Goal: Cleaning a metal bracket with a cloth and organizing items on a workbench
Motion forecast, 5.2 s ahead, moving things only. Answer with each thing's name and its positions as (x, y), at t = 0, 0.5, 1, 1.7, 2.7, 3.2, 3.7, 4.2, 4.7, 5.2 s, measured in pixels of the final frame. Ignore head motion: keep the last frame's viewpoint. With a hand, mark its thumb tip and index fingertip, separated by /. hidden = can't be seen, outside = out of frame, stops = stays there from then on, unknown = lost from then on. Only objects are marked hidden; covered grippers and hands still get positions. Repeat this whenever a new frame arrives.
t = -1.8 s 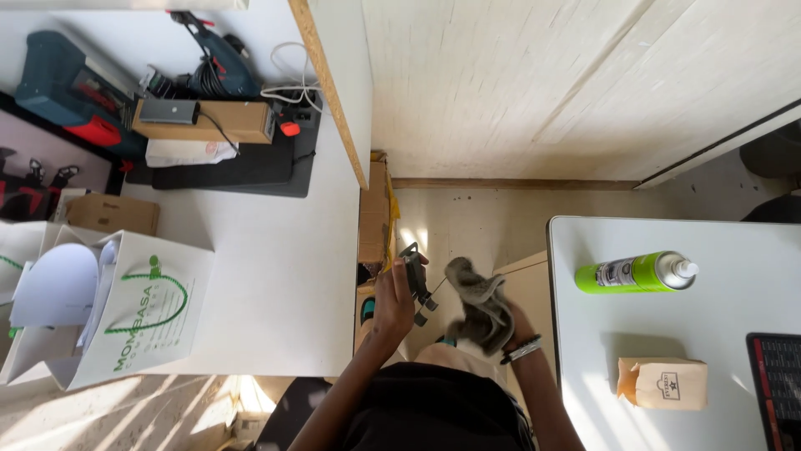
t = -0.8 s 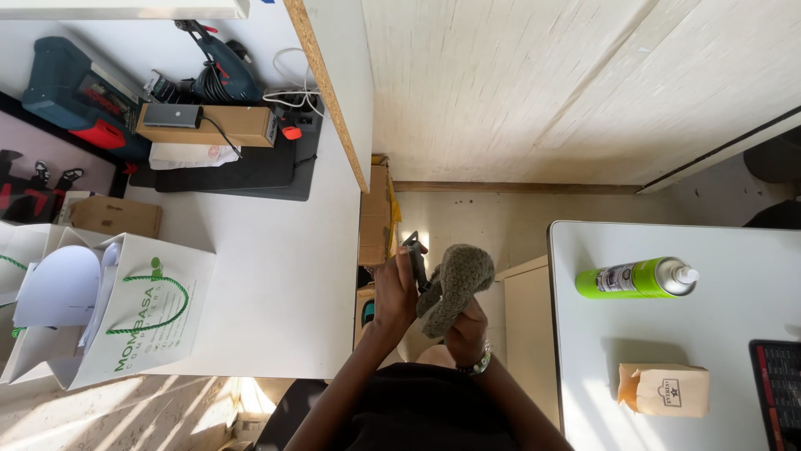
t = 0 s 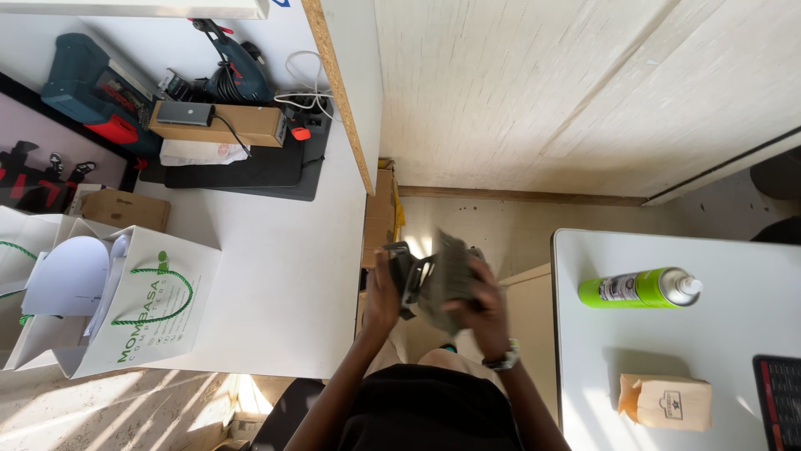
grey-green cleaning cloth: (447, 282) (457, 250) (432, 285) (500, 288) (449, 348) (473, 321) (526, 301) (464, 318) (485, 352) (432, 318)
grey slotted metal bracket stand: (407, 276) (437, 281) (429, 284) (412, 289) (443, 300) (444, 299) (463, 305) (449, 282) (426, 256) (447, 264)
left hand: (394, 265)/(397, 253) (400, 264)/(401, 257) (408, 280)/(394, 246) (383, 260)/(419, 268) (410, 281)/(445, 274) (412, 286)/(449, 283) (421, 308)/(438, 281) (417, 295)/(422, 261) (385, 257)/(399, 246) (395, 262)/(437, 251)
right hand: (449, 298)/(453, 280) (475, 225)/(464, 233) (411, 292)/(439, 251) (498, 308)/(497, 298) (441, 361)/(440, 353) (455, 343)/(467, 343) (536, 331)/(550, 311) (435, 351)/(460, 303) (487, 359)/(501, 350) (433, 332)/(435, 310)

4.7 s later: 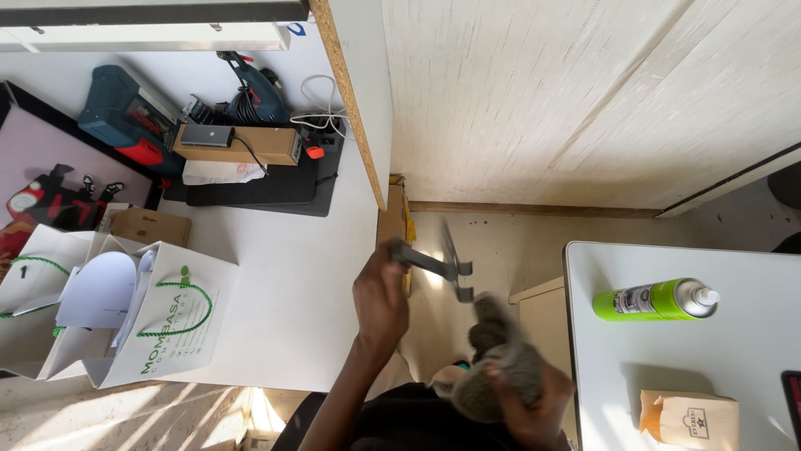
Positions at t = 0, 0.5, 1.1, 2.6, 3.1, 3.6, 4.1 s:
grey-green cleaning cloth: (496, 361) (442, 326) (434, 318) (495, 256) (463, 337) (470, 285) (423, 290)
grey slotted metal bracket stand: (436, 264) (457, 272) (457, 282) (488, 295) (477, 282) (494, 281) (324, 322)
left hand: (396, 265)/(410, 254) (406, 270)/(447, 260) (404, 270)/(450, 293) (444, 279)/(443, 300) (434, 270)/(447, 312) (451, 280)/(452, 297) (298, 334)/(317, 349)
right hand: (497, 367)/(511, 359) (444, 340)/(446, 318) (436, 350)/(435, 347) (480, 301)/(479, 307) (477, 272)/(477, 300) (478, 290)/(492, 275) (441, 254)/(416, 251)

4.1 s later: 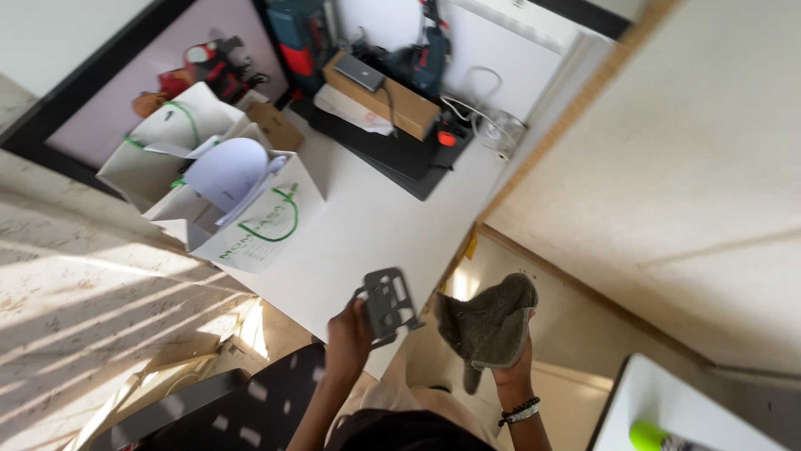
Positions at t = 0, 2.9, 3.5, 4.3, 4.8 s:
grey-green cleaning cloth: (488, 326) (435, 208) (454, 199) (445, 199) (451, 208)
grey slotted metal bracket stand: (388, 304) (352, 328) (349, 334) (345, 332) (349, 326)
left hand: (362, 303)/(368, 325) (325, 325)/(329, 337) (322, 330)/(322, 344) (317, 332)/(316, 345) (320, 322)/(319, 334)
right hand: (528, 305)/(498, 286) (444, 221)/(427, 196) (442, 190)/(456, 175) (418, 202)/(443, 183) (426, 210)/(441, 190)

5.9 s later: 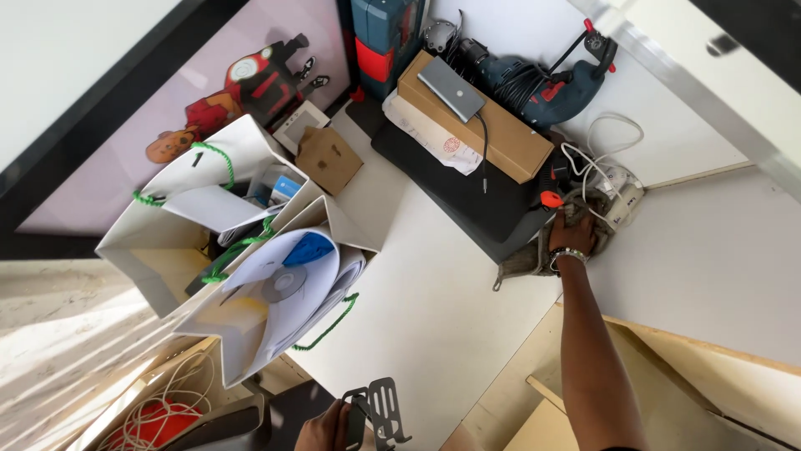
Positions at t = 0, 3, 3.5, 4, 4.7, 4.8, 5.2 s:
grey-green cleaning cloth: (566, 233) (529, 306) (570, 235) (518, 315) (537, 370) (538, 352) (495, 328)
grey slotted metal bracket stand: (378, 413) hidden hidden outside outside outside outside
right hand: (561, 209)/(590, 208) (511, 294)/(541, 279) (554, 221)/(581, 212) (501, 310)/(531, 301) (553, 361)/(557, 356) (540, 343)/(556, 335) (476, 322)/(494, 297)

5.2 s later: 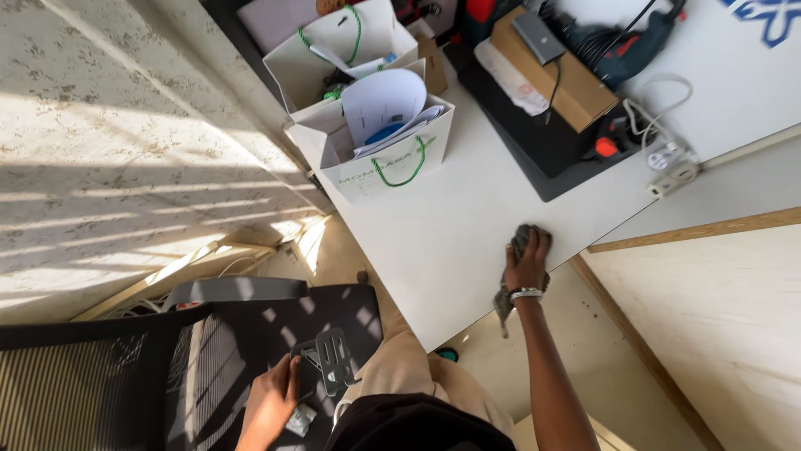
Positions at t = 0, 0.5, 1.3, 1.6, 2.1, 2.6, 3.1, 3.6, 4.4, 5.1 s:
grey-green cleaning cloth: (522, 259) (464, 284) (511, 240) (413, 262) (513, 225) (382, 269) (510, 209) (408, 253) (457, 283) (535, 211)
grey slotted metal bracket stand: (327, 363) (322, 354) (294, 359) (308, 358) (312, 342) (332, 327) (309, 364) (328, 369) (369, 404) (284, 403)
left hand: (298, 363)/(297, 381) (292, 353)/(292, 371) (265, 361)/(267, 383) (280, 356)/(286, 369) (283, 343)/(286, 364) (304, 330)/(313, 349) (295, 370)/(311, 386) (315, 386)/(316, 384) (362, 414)/(357, 420) (300, 414)/(299, 416)
right hand: (505, 248)/(527, 232) (471, 289)/(442, 268) (506, 237)/(491, 215) (402, 240)/(404, 227) (503, 219)/(498, 197) (370, 267)/(363, 265) (501, 201)/(500, 186) (394, 259)/(382, 242) (442, 279)/(437, 263) (522, 196)/(523, 176)

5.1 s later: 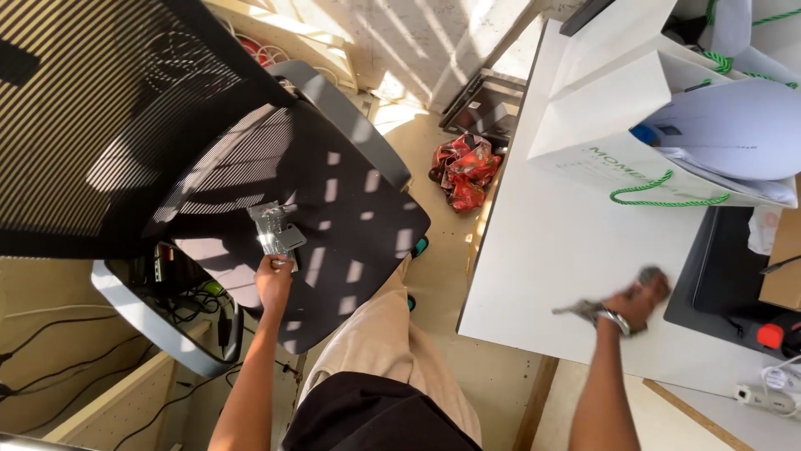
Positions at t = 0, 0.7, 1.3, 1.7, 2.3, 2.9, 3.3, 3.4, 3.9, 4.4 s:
grey-green cleaning cloth: (632, 303) (511, 293) (574, 309) (576, 308) (609, 303) (506, 245) (630, 279) (576, 263) (615, 342) (466, 314)
grey slotted metal bracket stand: (283, 238) (298, 200) stops
left hand: (290, 260)/(287, 260) (547, 192)/(528, 132) (549, 178)/(526, 165) (555, 138)/(546, 79) (539, 129)/(544, 100) (441, 215)/(447, 228) (446, 236)/(456, 250) (441, 235)/(451, 248) (433, 263)/(438, 280) (391, 256)/(403, 270)
right hand: (635, 282)/(657, 269) (500, 288)/(492, 270) (568, 298)/(578, 282) (571, 297)/(582, 284) (615, 284)/(634, 272) (492, 237)/(479, 219) (622, 257)/(637, 245) (570, 245)/(581, 234) (608, 341)/(616, 319) (457, 307)/(458, 288)

